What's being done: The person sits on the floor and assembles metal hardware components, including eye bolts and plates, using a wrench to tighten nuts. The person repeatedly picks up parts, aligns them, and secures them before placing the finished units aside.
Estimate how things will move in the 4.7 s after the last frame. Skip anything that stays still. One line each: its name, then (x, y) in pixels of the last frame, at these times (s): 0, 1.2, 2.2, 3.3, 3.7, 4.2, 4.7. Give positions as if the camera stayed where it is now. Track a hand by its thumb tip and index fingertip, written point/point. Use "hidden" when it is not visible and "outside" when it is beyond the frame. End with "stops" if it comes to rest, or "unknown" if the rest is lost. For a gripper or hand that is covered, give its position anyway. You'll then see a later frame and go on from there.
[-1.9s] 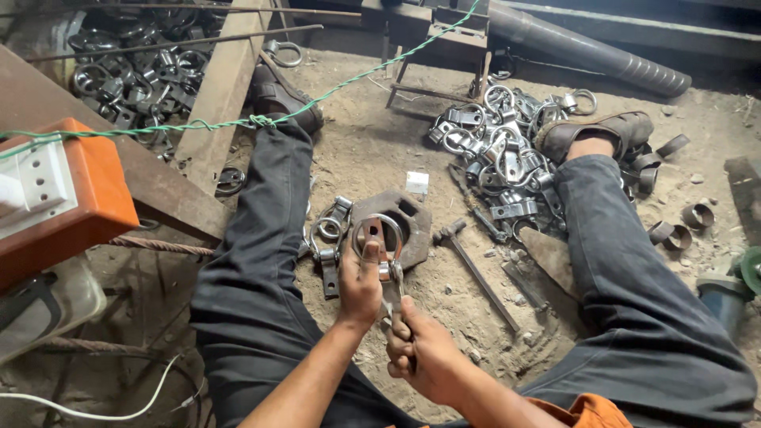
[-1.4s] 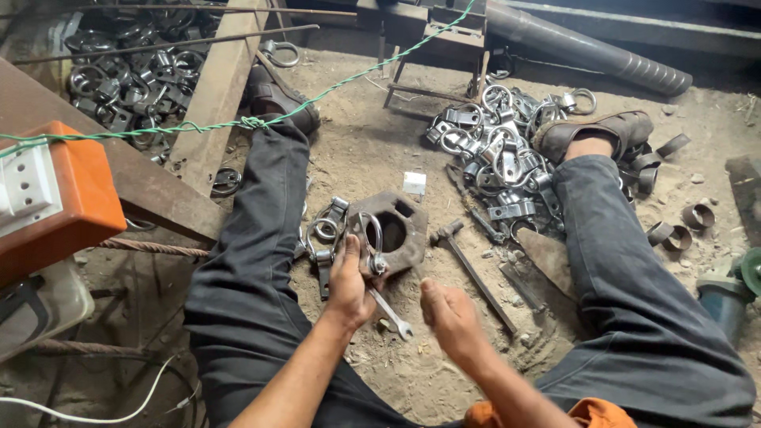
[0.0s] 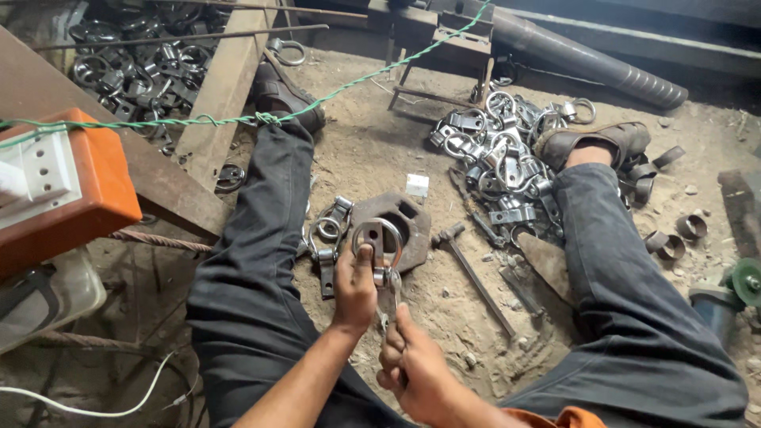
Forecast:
shiny metal ring and plate assembly: (377, 250) (390, 255) (400, 266) (389, 259) (398, 263) (393, 251) (394, 260)
silver open-ended wrench: (382, 314) (394, 330) (383, 343) (392, 334) (390, 344) stops
dark open-ended wrench: (398, 307) (422, 296) (427, 298) (422, 297) (426, 297) (403, 311) (425, 291)
left hand: (362, 251)/(378, 246) (372, 241)/(395, 249) (384, 248)/(403, 262) (371, 241)/(393, 248) (381, 248)/(398, 261) (382, 250)/(387, 253) (378, 246)/(397, 260)
right hand: (406, 309)/(406, 346) (413, 294)/(437, 315) (421, 298)/(441, 315) (417, 297)/(442, 318) (418, 295)/(445, 315) (413, 306)/(409, 342) (419, 294)/(448, 312)

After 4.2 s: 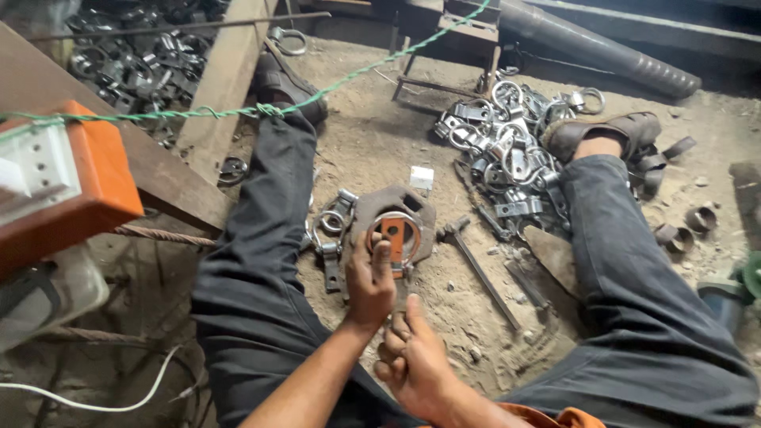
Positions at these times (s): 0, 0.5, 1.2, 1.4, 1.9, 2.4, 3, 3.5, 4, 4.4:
silver open-ended wrench: (391, 334) (390, 332) (391, 317) (388, 319) (388, 318) (385, 314) (381, 309) stops
dark open-ended wrench: (404, 304) (427, 284) (411, 287) stops
left hand: (384, 243)/(389, 246) (380, 238)/(399, 253) (362, 236)/(380, 236) (363, 234)/(377, 238) (371, 231)/(383, 239) (387, 238)/(388, 243) (378, 232)/(385, 231) (380, 230)/(384, 227) (395, 237)/(387, 230) (388, 233)/(377, 223)
right hand: (415, 299)/(411, 336) (421, 287)/(450, 306) (411, 287)/(417, 317) (411, 286)/(412, 320) (415, 286)/(415, 321) (423, 290)/(416, 327) (422, 285)/(418, 318) (422, 285)/(419, 317) stops

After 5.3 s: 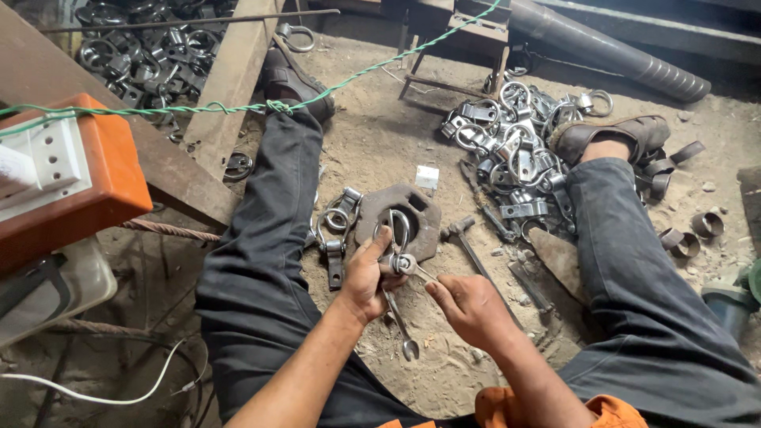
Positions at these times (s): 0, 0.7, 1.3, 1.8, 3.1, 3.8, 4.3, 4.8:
shiny metal ring and plate assembly: (397, 245) (384, 243) (400, 238) (380, 236) (408, 243) (383, 236) (389, 234) (377, 231)
silver open-ended wrench: (398, 322) (397, 323) (391, 313) (386, 304) hidden (385, 305) (388, 309) (394, 308)
dark open-ended wrench: (432, 282) (415, 286) (411, 292) (427, 279) (420, 294) (421, 284) (417, 283) (463, 278)
left hand: (385, 228)/(396, 237) (382, 228)/(384, 240) (404, 241)/(394, 242) (381, 228)/(383, 230) (407, 247)/(405, 248) (381, 227)/(385, 222) (389, 229)/(389, 226) (382, 225)/(377, 231)
right hand: (430, 284)/(450, 303) (418, 289)/(421, 320) (424, 295)/(416, 327) (430, 282)/(433, 315) (431, 293)/(424, 327) (425, 286)/(435, 315) (421, 283)/(425, 314) (468, 278)/(452, 303)

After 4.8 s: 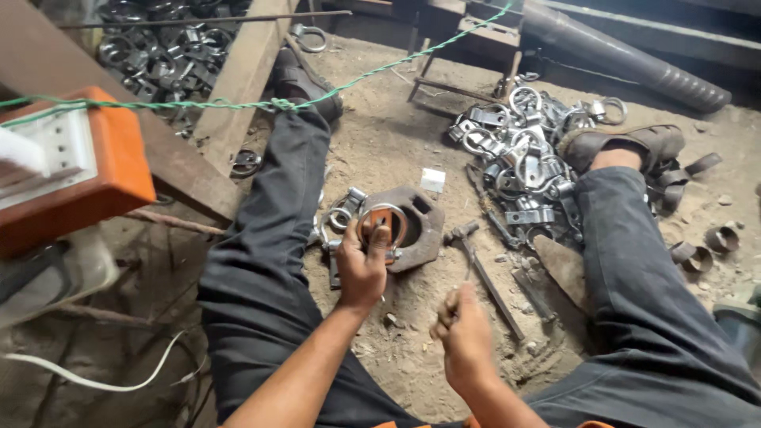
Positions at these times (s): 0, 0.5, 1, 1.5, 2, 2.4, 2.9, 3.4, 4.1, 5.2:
shiny metal ring and plate assembly: (382, 233) (393, 250) (382, 245) (446, 274) (492, 255) (483, 257) (450, 269) (449, 270) (459, 278) (437, 291)
silver open-ended wrench: (396, 310) (402, 309) (413, 317) (430, 315) stops
dark open-ended wrench: (466, 283) (418, 291) (417, 305) (427, 328) stops
left hand: (387, 227)/(382, 233) (393, 241)/(395, 236) (370, 230)/(375, 233) (397, 238)/(449, 265) (347, 226)/(410, 217) (347, 224)/(413, 216) (430, 271)/(427, 265) (426, 279)/(433, 284) (430, 288)/(436, 294) (437, 292)/(444, 291)
right hand: (471, 283)/(454, 308) (415, 294)/(398, 308) (412, 314)/(424, 332) (435, 298)/(438, 266) (473, 267)/(487, 243) (463, 272)/(478, 247) (446, 278)/(449, 277) (480, 260)/(469, 252) (481, 258)/(471, 252) (446, 267)/(453, 235)

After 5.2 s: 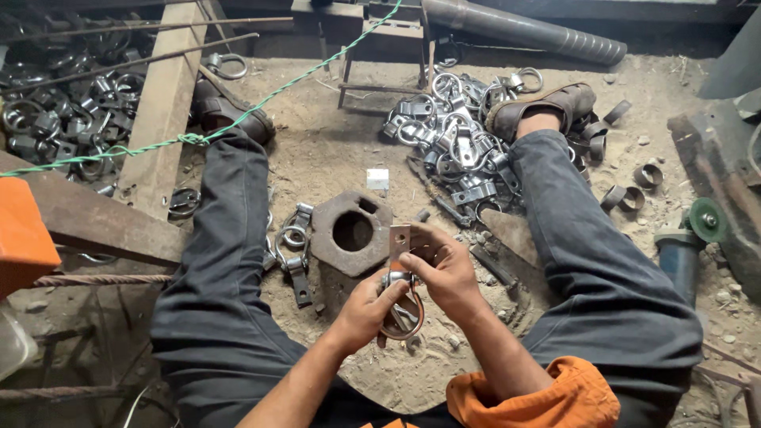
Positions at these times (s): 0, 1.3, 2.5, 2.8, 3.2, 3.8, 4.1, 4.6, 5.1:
shiny metal ring and plate assembly: (401, 283) (397, 287) (367, 254) (368, 253) (381, 245) (365, 260) (357, 247) stops
metal-handled hammer: (442, 256) (442, 256) (442, 256) (442, 256) (442, 256) (442, 256) (440, 264) (441, 256) (482, 199)
left hand: (401, 284)/(410, 281) (384, 270)/(406, 291) (341, 242)/(379, 242) (340, 239)/(380, 243) (372, 254)/(378, 250) (350, 276)/(340, 282) (347, 268)/(338, 277) (340, 267)/(336, 267) (332, 263)/(336, 264)
right hand: (403, 259)/(404, 226) (416, 246)/(410, 241) (409, 298)/(422, 294) (411, 275)/(423, 277) (416, 255)/(402, 248) (436, 236)/(422, 248) (443, 259)/(455, 247) (448, 260)/(454, 253) (492, 229)/(480, 232)

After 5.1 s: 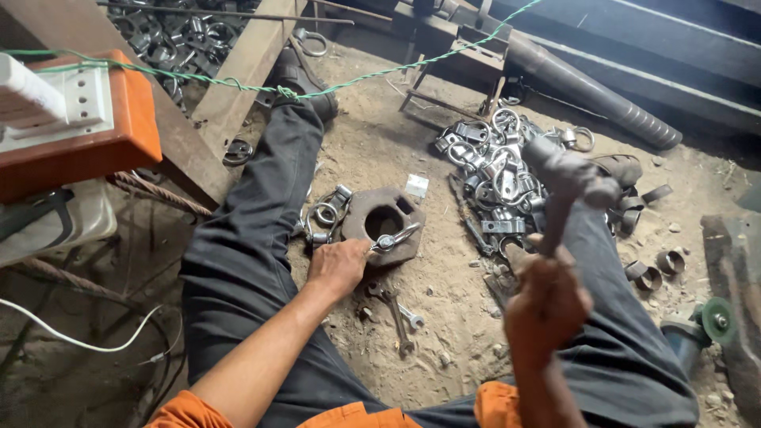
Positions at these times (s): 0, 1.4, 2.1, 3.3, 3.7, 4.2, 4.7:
shiny metal ring and plate assembly: (388, 241) (412, 294) (435, 297) (374, 235) (378, 246) (410, 258) (416, 267)
metal-handled hammer: (556, 220) (469, 258) (522, 287) (479, 271) (483, 247) (462, 279) (479, 269)
left hand: (361, 250)/(364, 252) (398, 305)/(399, 317) (414, 316)/(410, 326) (371, 245)/(381, 252) (371, 257)/(381, 263) (400, 270)/(409, 277) (404, 277)/(406, 290)
right hand: (537, 259)/(522, 259) (446, 293)/(441, 286) (474, 275)/(491, 273) (466, 289)/(454, 285) (482, 272)/(476, 275) (447, 271)/(456, 266) (449, 276)/(436, 262)

